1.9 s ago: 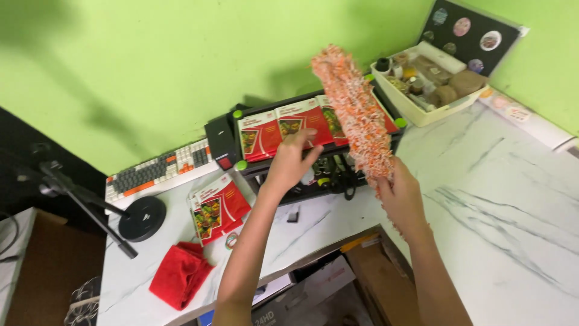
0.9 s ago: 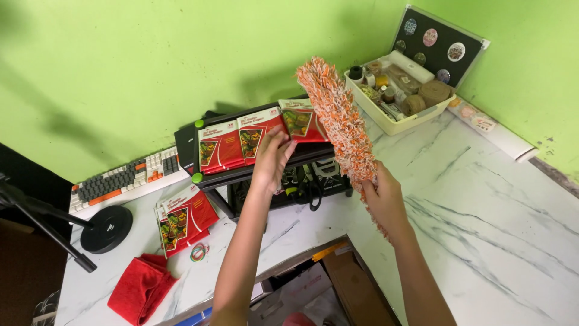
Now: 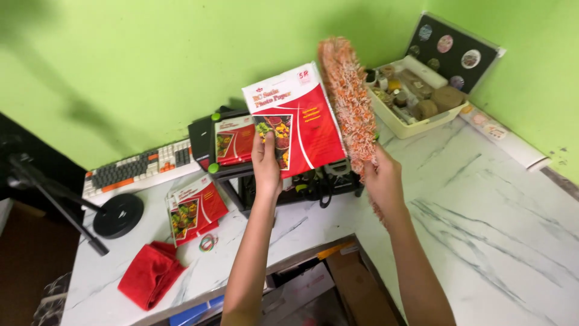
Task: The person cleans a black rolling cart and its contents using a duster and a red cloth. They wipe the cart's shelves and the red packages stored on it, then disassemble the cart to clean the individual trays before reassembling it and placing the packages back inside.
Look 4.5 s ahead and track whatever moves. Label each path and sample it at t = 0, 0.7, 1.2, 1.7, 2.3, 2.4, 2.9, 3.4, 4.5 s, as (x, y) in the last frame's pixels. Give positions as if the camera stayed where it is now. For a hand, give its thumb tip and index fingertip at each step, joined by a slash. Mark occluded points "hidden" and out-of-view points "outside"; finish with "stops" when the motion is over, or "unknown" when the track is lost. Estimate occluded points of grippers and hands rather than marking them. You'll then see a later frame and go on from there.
orange and white fluffy duster: (356, 125) (251, 227) (206, 236) (235, 150) (283, 124) (284, 126) (308, 117) (299, 112) (314, 151)
large red 5R photo paper pack: (295, 120) (184, 185) (186, 232) (172, 235) stops
medium red photo paper pack: (267, 136) (267, 136) (267, 136) (267, 136) (262, 147) (261, 149) (281, 133) (276, 139) (269, 127)
left hand: (269, 134)/(273, 123) (171, 203)/(169, 191) (175, 230)/(173, 227) (173, 186)/(171, 176) (259, 137)/(248, 137) (255, 136)/(247, 139) (270, 132)/(259, 123) (267, 144)/(263, 138) (255, 125)/(237, 114)
right hand: (366, 157)/(363, 140) (271, 240)/(260, 222) (227, 251)/(221, 237) (257, 204)/(262, 192) (285, 131)/(283, 131) (286, 133)/(282, 134) (307, 130)/(301, 122) (308, 139)/(307, 120) (328, 180)/(328, 160)

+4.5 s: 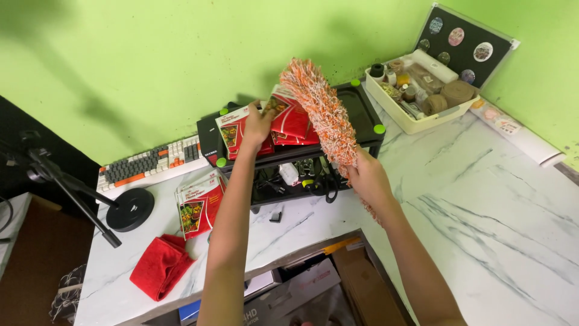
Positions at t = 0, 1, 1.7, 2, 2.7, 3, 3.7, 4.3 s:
orange and white fluffy duster: (335, 134) (230, 193) (242, 223) (241, 204) (323, 125) (308, 118) (299, 145) (252, 192)
medium red photo paper pack: (289, 113) (171, 153) (195, 208) (203, 211) (203, 203) stops
small red photo paper pack: hidden (303, 131) (303, 131) (303, 131) (293, 130) (290, 128) (257, 114) (185, 172)
left hand: (276, 111)/(258, 101) (201, 174)/(208, 167) (184, 218)/(185, 218) (199, 214)/(191, 212) (292, 130)/(280, 123) (290, 122)/(284, 111) (246, 127)/(246, 122) (177, 186)/(185, 186)
right hand: (348, 162)/(348, 143) (250, 222)/(242, 208) (252, 241)/(248, 227) (267, 235)/(265, 220) (328, 136)/(331, 128) (325, 151)/(326, 131) (319, 172)/(323, 179) (270, 214)/(258, 189)

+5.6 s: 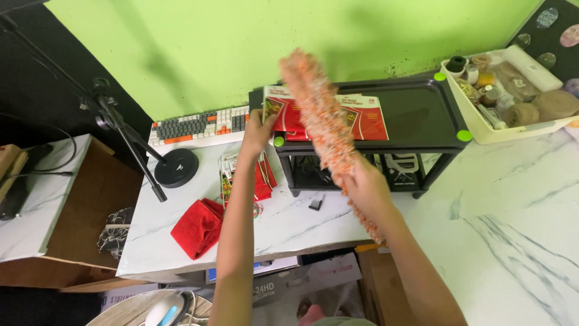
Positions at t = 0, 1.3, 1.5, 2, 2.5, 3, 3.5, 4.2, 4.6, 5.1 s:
orange and white fluffy duster: (331, 140) (280, 200) (281, 173) (313, 160) (356, 146) (305, 148) (283, 170) (272, 207) (276, 201) (394, 128)
small red photo paper pack: (283, 109) (229, 152) (243, 180) (237, 181) (237, 181) (237, 181) hidden hidden hidden hidden
small red photo paper pack: hidden (313, 124) (313, 124) (313, 124) (310, 115) (269, 98) (216, 154) (214, 168) (238, 187) (243, 188)
left hand: (279, 117)/(272, 116) (225, 164)/(235, 161) (233, 184)/(234, 186) (261, 141)/(259, 134) (307, 122)/(286, 116) (252, 112)/(249, 108) (216, 162)/(217, 156) (209, 175)/(216, 168) (238, 185)/(221, 180) (321, 133)/(319, 124)
right hand: (345, 170)/(351, 149) (290, 209)/(280, 197) (296, 198)/(290, 184) (330, 191)/(326, 174) (362, 177)/(364, 164) (333, 188)/(334, 174) (297, 191)/(290, 174) (282, 213)/(277, 208) (295, 224)/(290, 211) (389, 169)/(396, 149)

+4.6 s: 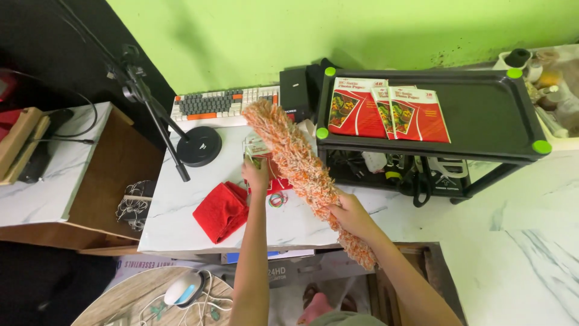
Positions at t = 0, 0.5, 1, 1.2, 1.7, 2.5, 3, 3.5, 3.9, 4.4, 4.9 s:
orange and white fluffy duster: (308, 179) (450, 114) (429, 111) (412, 106) (338, 156) (286, 180) (314, 158) (425, 99) (404, 98) (349, 128) (304, 166)
small red photo paper pack: (419, 115) (419, 115) (398, 105) (379, 86) (335, 95) (247, 127) (266, 161) (274, 162) (274, 162) hidden hidden
small red photo paper pack: (384, 112) (384, 112) (384, 112) (384, 112) (384, 112) (384, 112) (384, 112) (384, 105) (379, 98) (308, 97) (250, 128)
left hand: (263, 161)/(247, 155) (369, 112)/(366, 103) (392, 112)/(371, 98) (380, 98)/(369, 93) (304, 118)/(290, 104) (239, 140)/(244, 129) (259, 159)/(245, 146) (366, 112)/(356, 101) (376, 80)/(380, 73) (281, 107)/(283, 96) (242, 143)/(247, 134)
right hand: (326, 205)/(321, 191) (437, 156)/(449, 136) (426, 133)/(427, 126) (411, 144)/(419, 123) (366, 194)/(363, 177) (299, 196)/(291, 188) (330, 189)/(324, 174) (416, 131)/(423, 123) (401, 126)/(411, 105) (355, 167)/(350, 155) (318, 178)/(309, 174)

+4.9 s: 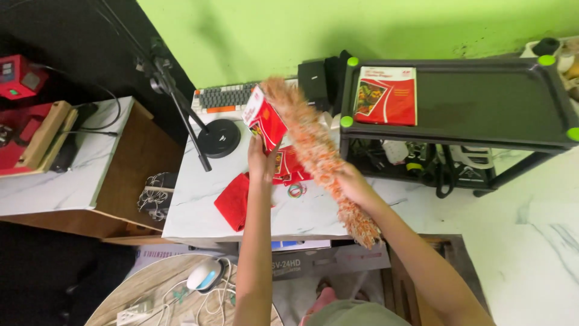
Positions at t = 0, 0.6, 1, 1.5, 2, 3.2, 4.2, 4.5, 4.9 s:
orange and white fluffy duster: (318, 158) (370, 101) (417, 88) (402, 63) (323, 102) (384, 73) (346, 76) (308, 122) (305, 130)
small red photo paper pack: (265, 120) (288, 149) (288, 149) (288, 149) hidden hidden hidden hidden hidden
medium red photo paper pack: (385, 95) (385, 95) (371, 93) (362, 87) (313, 50) (288, 136) (288, 136) (288, 136) hidden
small red photo paper pack: hidden hidden hidden (406, 71) (406, 71) (406, 71) (338, 49) (279, 84) (273, 139)
left hand: (257, 136)/(261, 127) (302, 123)/(302, 110) (361, 97)/(350, 102) (345, 79)/(342, 77) (284, 83)/(281, 76) (292, 127)/(286, 114) (298, 78)/(300, 72) (257, 105)/(263, 95) (257, 143)/(262, 143)
right hand: (332, 171)/(323, 167) (376, 152)/(381, 135) (402, 119)/(408, 121) (389, 132)/(391, 127) (344, 152)/(347, 138) (382, 138)/(385, 123) (354, 146)/(358, 129) (319, 160)/(315, 159) (322, 169)/(321, 157)

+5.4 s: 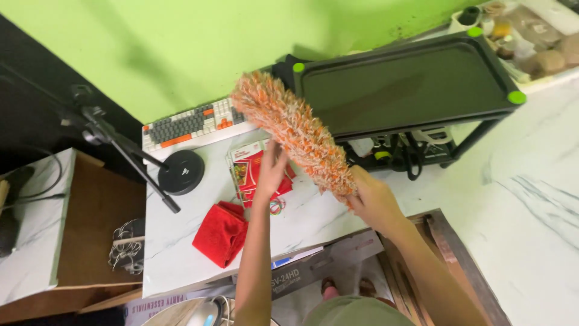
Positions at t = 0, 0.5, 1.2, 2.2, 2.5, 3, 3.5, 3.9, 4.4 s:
orange and white fluffy duster: (312, 149) (464, 130) (500, 188) outside stops
black cart tray with green corner caps: (403, 85) (403, 85) (403, 85) (421, 85) (427, 82) (443, 73) (572, 105) outside outside
left hand: (287, 150)/(282, 136) (320, 138)/(301, 119) (377, 167)/(375, 152) (309, 128)/(302, 131) (311, 124)/(304, 128) (303, 141)/(301, 141) (405, 150)/(398, 136) (517, 165)/(515, 154) (539, 161)/(536, 157)
right hand: (342, 192)/(344, 179) (432, 179)/(436, 163) (477, 203)/(493, 188) (523, 94)/(520, 87) (527, 97)/(523, 89) (552, 85)/(553, 75) outside outside outside

